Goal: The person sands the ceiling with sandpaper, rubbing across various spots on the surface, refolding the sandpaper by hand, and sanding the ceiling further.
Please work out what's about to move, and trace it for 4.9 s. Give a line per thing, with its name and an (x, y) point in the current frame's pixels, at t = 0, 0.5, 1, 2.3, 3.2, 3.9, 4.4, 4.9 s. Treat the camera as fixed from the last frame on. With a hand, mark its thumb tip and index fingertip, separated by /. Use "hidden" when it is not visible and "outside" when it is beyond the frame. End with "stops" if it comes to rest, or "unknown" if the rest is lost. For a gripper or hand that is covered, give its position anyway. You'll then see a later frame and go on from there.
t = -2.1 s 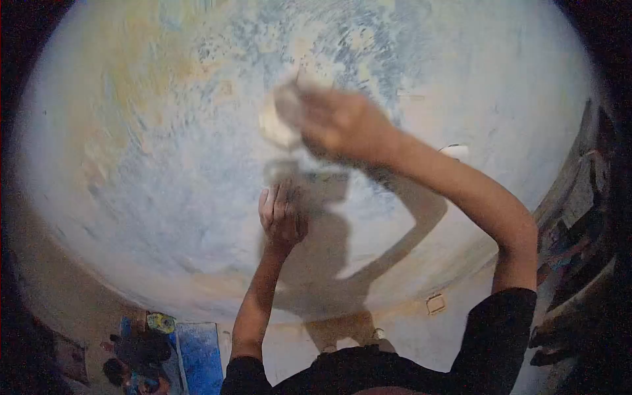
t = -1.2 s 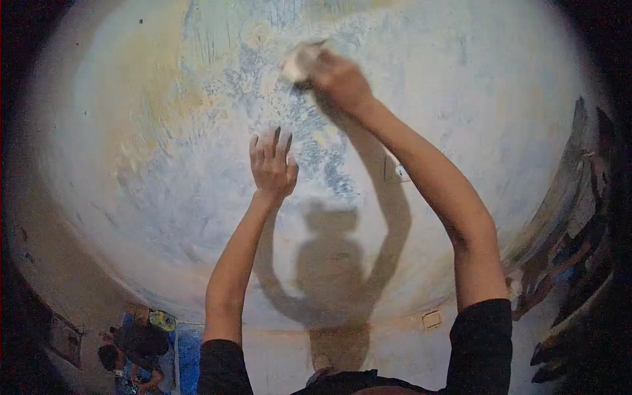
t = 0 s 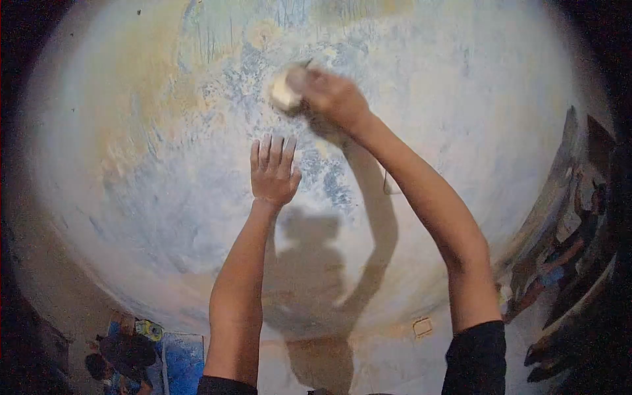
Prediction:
folded beige sandpaper: (290, 87) (300, 91) (295, 65) (364, 31) (385, 56) (370, 102) hidden hidden
right hand: (307, 96)/(293, 79) (316, 101)/(300, 90) (307, 77)/(297, 62) (367, 38)/(366, 21) (388, 70)/(383, 57) (376, 100)/(373, 82) (366, 118)/(357, 109) (351, 133)/(341, 125)

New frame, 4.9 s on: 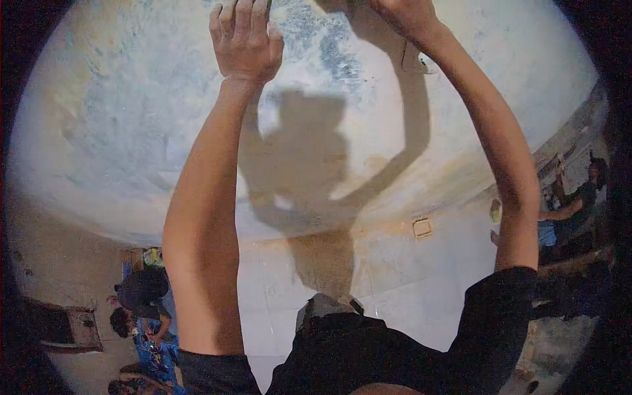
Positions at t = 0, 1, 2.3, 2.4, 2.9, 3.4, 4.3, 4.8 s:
folded beige sandpaper: hidden hidden (276, 124) (296, 88) (286, 115) (290, 195) (239, 105) (296, 122)
left hand: (280, 23)/outside (277, 25)/outside (271, 162)/(262, 150) (266, 158)/(258, 145) (242, 162)/(236, 148) (283, 201)/(288, 189) (262, 118)/(250, 100) (291, 130)/(293, 113)
right hand: outside outside (295, 131)/(279, 124) (303, 96)/(296, 83) (299, 123)/(284, 109) (291, 195)/(293, 183) (327, 189)/(325, 170) (322, 190)/(318, 175)

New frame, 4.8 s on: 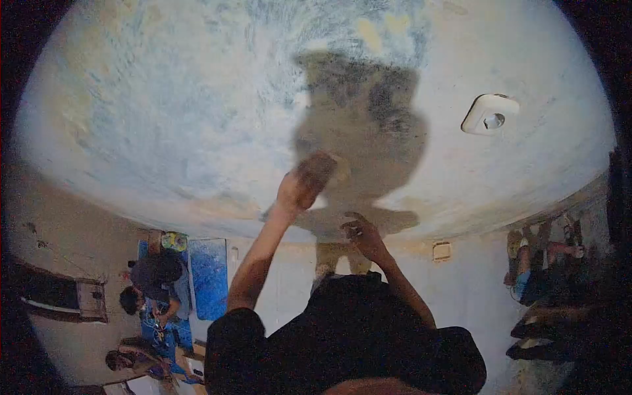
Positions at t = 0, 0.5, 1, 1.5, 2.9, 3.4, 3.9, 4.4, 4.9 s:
folded beige sandpaper: (329, 170) (315, 173) (251, 159) (286, 160) (229, 101) (234, 99) (252, 88) (259, 74) (208, 62)
left hand: (323, 178)/(327, 161) (315, 187)/(318, 174) (269, 168)/(258, 154) (297, 173)/(296, 162) (224, 123)/(216, 106) (247, 116)/(241, 96) (242, 105)/(260, 83) (244, 96)/(248, 77) (212, 82)/(220, 47)
right hand: (347, 233)/(346, 215) (344, 234)/(341, 219) (340, 238)/(339, 225) (337, 231)/(333, 221) (334, 228)/(330, 221) (325, 230)/(323, 224) (327, 230)/(321, 224) (323, 239)/(319, 228) (323, 237)/(320, 230)

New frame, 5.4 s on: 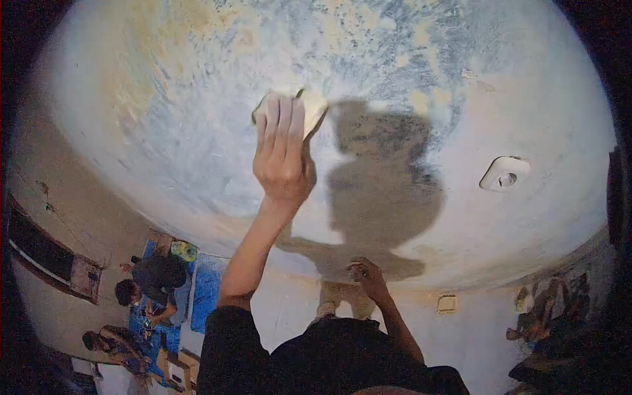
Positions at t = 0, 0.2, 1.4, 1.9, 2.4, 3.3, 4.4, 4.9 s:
folded beige sandpaper: (291, 113) (274, 62) (359, 232) (349, 245) (346, 273) (332, 255) (380, 125) (379, 125)
left hand: (301, 128)/(301, 97) (289, 104)/(286, 71) (345, 232)/(351, 217) (339, 249)/(339, 233) (328, 278)/(334, 280) (331, 259)/(335, 252) (369, 161)/(388, 137) (361, 146)/(371, 125)
right hand: (355, 270)/(352, 261) (355, 273)/(351, 264) (374, 242)/(364, 233) (364, 249)/(368, 236) (368, 279)/(371, 273) (347, 259)/(351, 244) (357, 257)/(365, 235) (356, 261)/(360, 240)

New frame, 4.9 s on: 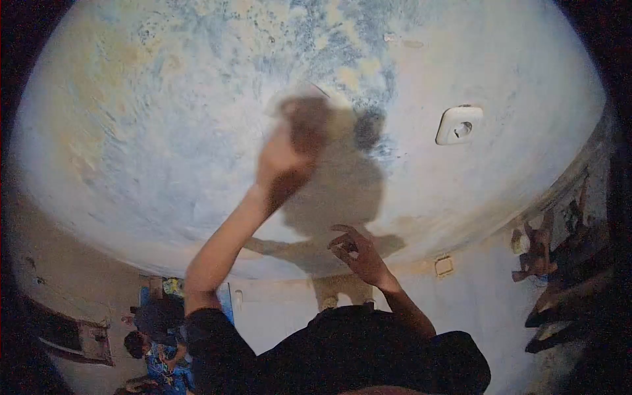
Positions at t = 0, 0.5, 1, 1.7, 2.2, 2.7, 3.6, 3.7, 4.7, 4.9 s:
folded beige sandpaper: (318, 111) (337, 126) (339, 98) (306, 46) (354, 133) (310, 64) (341, 110) (311, 59) (308, 99) (265, 87)
left hand: (306, 135)/(310, 113) (323, 151)/(338, 125) (319, 127)/(326, 101) (319, 114)/(324, 88) (337, 142)/(348, 120) (315, 129)/(323, 103) (328, 137)/(335, 117) (324, 122)/(329, 101) (292, 134)/(290, 115) (295, 148)/(304, 130)
right hand: (336, 249)/(334, 228) (327, 256)/(325, 236) (324, 266)/(321, 245) (325, 269)/(321, 244) (320, 269)/(317, 245) (324, 268)/(322, 247) (329, 275)/(328, 253) (329, 276)/(328, 254) (327, 277)/(323, 266) (327, 277)/(327, 259)

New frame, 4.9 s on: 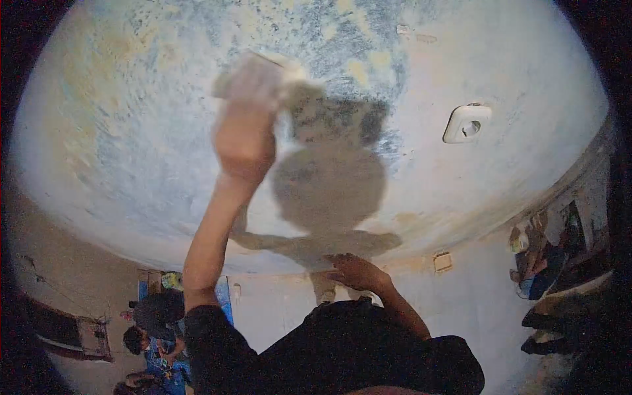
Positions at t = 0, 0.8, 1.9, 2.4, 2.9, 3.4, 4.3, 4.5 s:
folded beige sandpaper: (265, 79) (322, 161) (253, 145) (357, 151) (318, 61) (341, 142) (226, 129) (216, 118)
left hand: (296, 144)/(306, 125) (318, 176)/(327, 159) (252, 157)/(259, 138) (328, 148)/(345, 137) (317, 94)/(319, 72) (333, 166)/(336, 156) (238, 148)/(231, 131) (234, 157)/(232, 141)
right hand: (328, 276)/(328, 257) (328, 279)/(327, 264) (326, 277)/(325, 262) (331, 279)/(330, 263) (324, 279)/(324, 261) (305, 280)/(307, 261) (297, 289)/(297, 273) (297, 287)/(299, 271)

